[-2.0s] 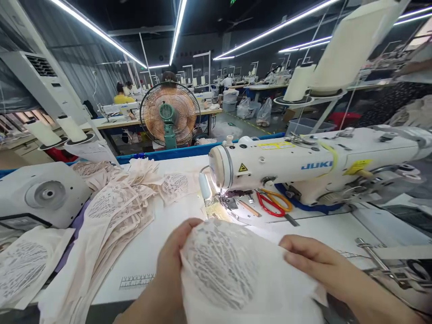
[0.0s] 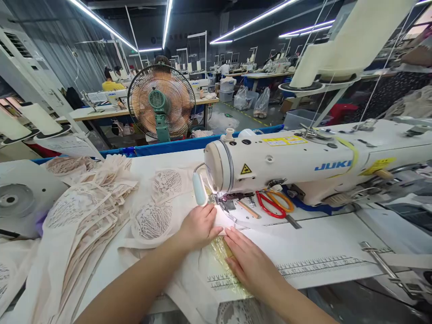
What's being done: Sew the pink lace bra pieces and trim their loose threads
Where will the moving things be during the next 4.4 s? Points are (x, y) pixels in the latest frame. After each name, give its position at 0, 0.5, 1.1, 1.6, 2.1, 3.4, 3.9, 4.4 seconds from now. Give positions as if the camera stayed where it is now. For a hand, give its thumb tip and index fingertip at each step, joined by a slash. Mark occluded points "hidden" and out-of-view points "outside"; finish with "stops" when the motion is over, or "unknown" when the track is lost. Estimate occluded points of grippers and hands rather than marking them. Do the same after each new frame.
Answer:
pink lace bra piece: (164, 234) (163, 233) (166, 230) (167, 227) (168, 222) (169, 259) (169, 246) (167, 249)
left hand: (222, 229)/(217, 210) (223, 222)/(217, 209) (215, 224)/(220, 218) (213, 225)/(219, 218) (208, 213)/(212, 207) (152, 210)/(152, 218) unknown
right hand: (231, 255)/(222, 238) (231, 257)/(222, 241) (218, 248)/(213, 227) (234, 253)/(225, 240) (234, 251)/(225, 240) (243, 231)/(239, 239) (222, 226)/(219, 226) (206, 248)/(205, 237)

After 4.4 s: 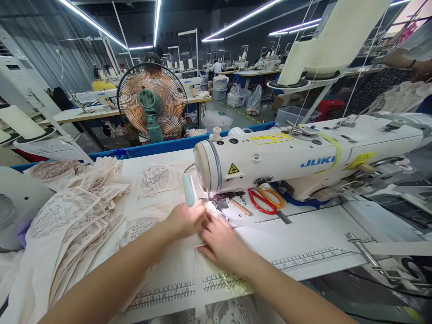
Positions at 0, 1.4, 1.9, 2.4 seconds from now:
pink lace bra piece: (161, 252) (165, 243) (163, 241) (164, 233)
left hand: (204, 213)/(205, 212) (212, 224)/(214, 213) (212, 223)/(214, 212) (211, 220)/(213, 212)
right hand: (200, 249)/(199, 238) (222, 255)/(217, 233) (223, 253)/(218, 234) (220, 249)/(216, 226)

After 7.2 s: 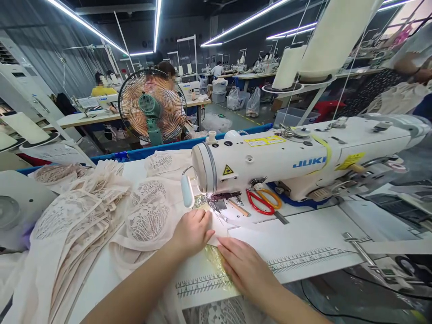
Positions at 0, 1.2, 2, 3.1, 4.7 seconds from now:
pink lace bra piece: (159, 232) (157, 229) (158, 227) (150, 219) (167, 253)
left hand: (210, 231)/(210, 216) (209, 219)/(208, 210) (199, 222)/(207, 220) (174, 213)/(183, 204) (203, 214)/(206, 210)
right hand: (228, 260)/(217, 249) (216, 254)/(210, 236) (223, 254)/(214, 239) unknown

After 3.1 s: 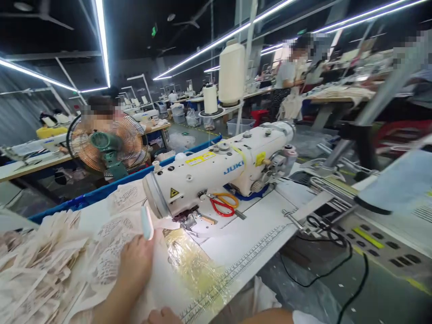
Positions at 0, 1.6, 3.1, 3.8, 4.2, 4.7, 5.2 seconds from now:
pink lace bra piece: (118, 268) (139, 301) (150, 292) (148, 289) (149, 285) (147, 280) (134, 265)
left hand: (147, 249)/(155, 236) (175, 240)/(178, 235) (184, 250)/(183, 234) (183, 252)/(183, 234) (183, 251)/(183, 234) (179, 245)/(180, 231) (181, 251)/(187, 245)

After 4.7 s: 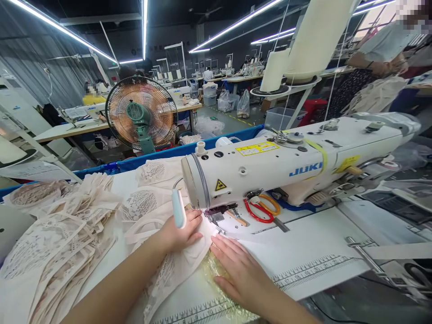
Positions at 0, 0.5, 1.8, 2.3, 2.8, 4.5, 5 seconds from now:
pink lace bra piece: (169, 263) (158, 247) (150, 236) (149, 214) (148, 207) stops
pink lace bra piece: hidden hidden hidden outside outside (177, 284) (150, 268)
left hand: (201, 235)/(203, 220) (206, 243)/(212, 239) (183, 242)/(183, 244) (158, 253)/(157, 234) outside unknown
right hand: (219, 275)/(210, 250) (224, 265)/(217, 250) (248, 318)/(238, 305) (257, 322)/outside unknown

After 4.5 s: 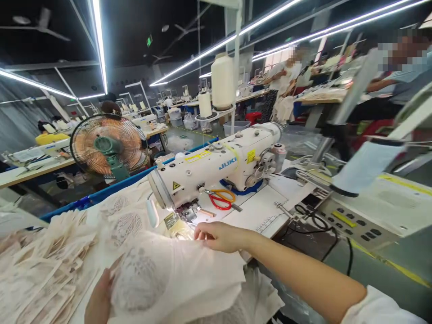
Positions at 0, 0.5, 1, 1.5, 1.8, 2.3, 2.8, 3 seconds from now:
pink lace bra piece: (162, 279) (138, 280) (139, 280) (137, 276) (137, 276) (136, 275) (135, 271) (135, 268)
right hand: (205, 245)/(197, 243) (189, 247)/(184, 249) (211, 269)/(198, 261) (205, 267)/(194, 259) (203, 266)/(193, 258) (196, 266)/(185, 253) (200, 262)/(193, 255) (200, 263)/(192, 256)

